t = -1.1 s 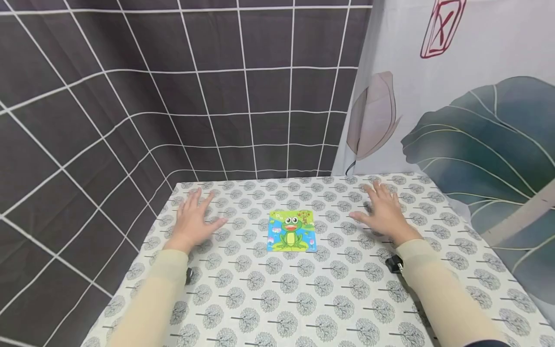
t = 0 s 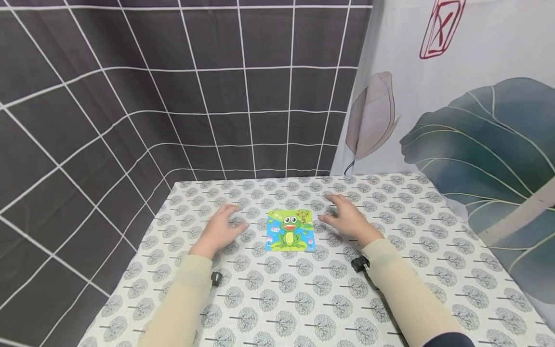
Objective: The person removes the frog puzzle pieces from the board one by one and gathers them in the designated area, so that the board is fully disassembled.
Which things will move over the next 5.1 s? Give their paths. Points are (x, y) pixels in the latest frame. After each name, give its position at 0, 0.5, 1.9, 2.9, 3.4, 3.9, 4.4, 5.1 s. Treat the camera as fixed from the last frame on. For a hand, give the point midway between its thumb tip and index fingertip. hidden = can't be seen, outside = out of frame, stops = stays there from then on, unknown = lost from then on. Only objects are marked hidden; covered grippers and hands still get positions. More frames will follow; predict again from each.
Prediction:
left hand: (247, 216) (262, 222) (278, 242) stops
right hand: (326, 206) (313, 210) (291, 218) (285, 218) stops

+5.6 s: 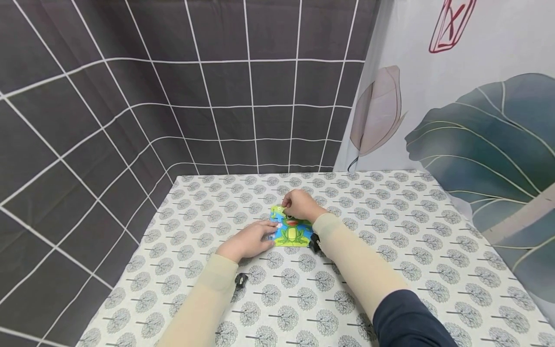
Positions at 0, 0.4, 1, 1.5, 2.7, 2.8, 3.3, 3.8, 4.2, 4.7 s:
green and blue corner puzzle piece: (279, 213) (280, 212) (290, 211) (303, 210) (324, 212) stops
right hand: (287, 212) (288, 211) (298, 208) (311, 208) (333, 209) stops

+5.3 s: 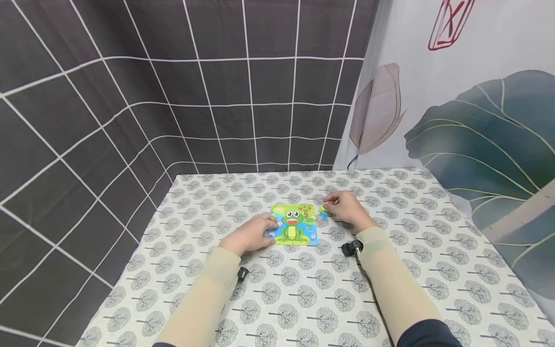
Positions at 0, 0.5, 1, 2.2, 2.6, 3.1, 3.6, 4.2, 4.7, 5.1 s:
left hand: (281, 235) (288, 232) (291, 232) stops
right hand: (328, 204) (313, 203) (304, 207) (300, 213) (300, 212) (300, 211) (301, 209) (302, 209) (304, 209) (310, 210)

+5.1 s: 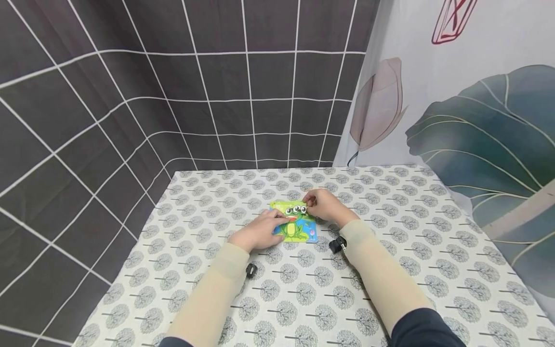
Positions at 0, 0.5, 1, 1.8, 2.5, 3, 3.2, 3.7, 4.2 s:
frog eyes puzzle piece: (300, 208) (306, 207) (317, 204) (333, 204) (343, 208) stops
right hand: (310, 207) (315, 207) (326, 204) (344, 204) (355, 208) (354, 209) (354, 208) (353, 208) (347, 200)

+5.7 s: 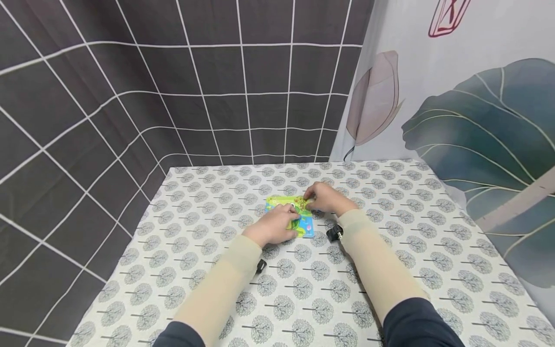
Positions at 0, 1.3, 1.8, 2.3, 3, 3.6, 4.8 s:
green corner puzzle piece with brown pattern: (303, 203) (302, 203) (303, 203) (304, 203) (316, 201) (334, 200) (358, 203)
right hand: (308, 205) (307, 206) (307, 206) (308, 207) (323, 201) (340, 200) (363, 203)

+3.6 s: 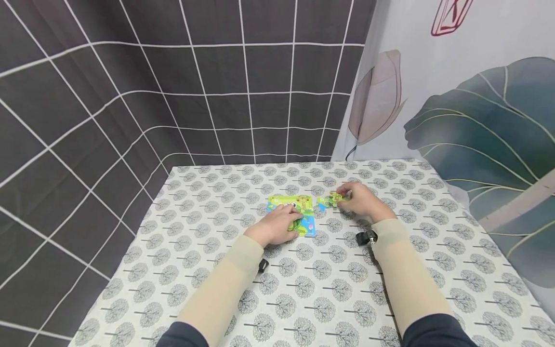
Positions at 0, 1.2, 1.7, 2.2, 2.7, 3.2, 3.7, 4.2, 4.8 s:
green corner puzzle piece with brown pattern: (336, 200) (360, 202) stops
left hand: (306, 225) (305, 225) (305, 225) (305, 225) (305, 227) (295, 225) (278, 224) (274, 227) (275, 230)
right hand: (341, 199) (365, 203) (367, 204) (367, 204) (366, 198) (350, 196) (321, 199) (297, 208) (286, 215)

